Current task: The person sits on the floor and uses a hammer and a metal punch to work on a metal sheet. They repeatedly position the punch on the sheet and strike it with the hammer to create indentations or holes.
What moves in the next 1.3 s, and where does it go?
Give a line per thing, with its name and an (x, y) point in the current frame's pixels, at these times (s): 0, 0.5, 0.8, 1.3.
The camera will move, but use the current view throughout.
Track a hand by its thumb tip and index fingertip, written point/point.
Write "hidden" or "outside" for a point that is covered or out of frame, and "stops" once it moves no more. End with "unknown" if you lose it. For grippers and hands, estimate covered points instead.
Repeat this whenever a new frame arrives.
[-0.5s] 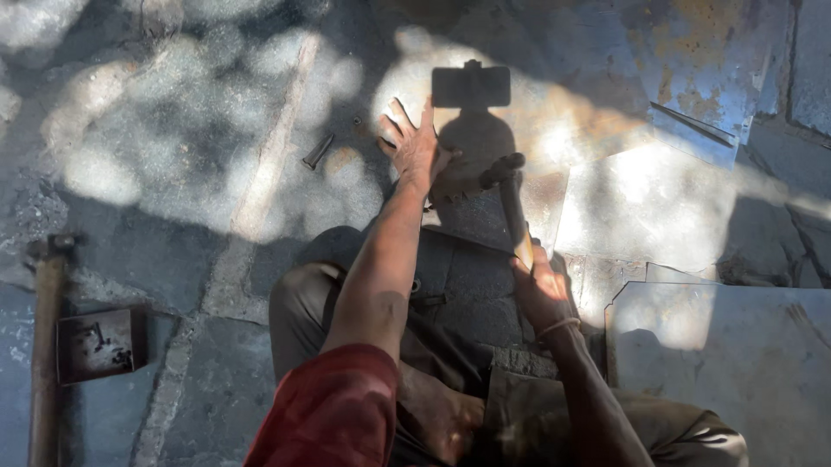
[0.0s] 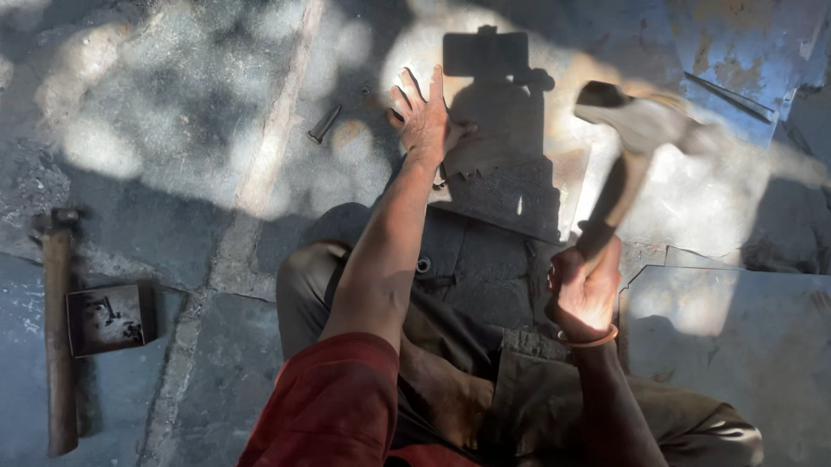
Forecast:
wooden-handled hammer: (619, 185) (503, 209) (515, 203) (498, 207)
left hand: (465, 138)/(435, 72) (481, 131)/(436, 61) stops
right hand: (569, 256)/(573, 239) (515, 252)/(527, 239) (524, 252)/(529, 249) (506, 245)/(513, 239)

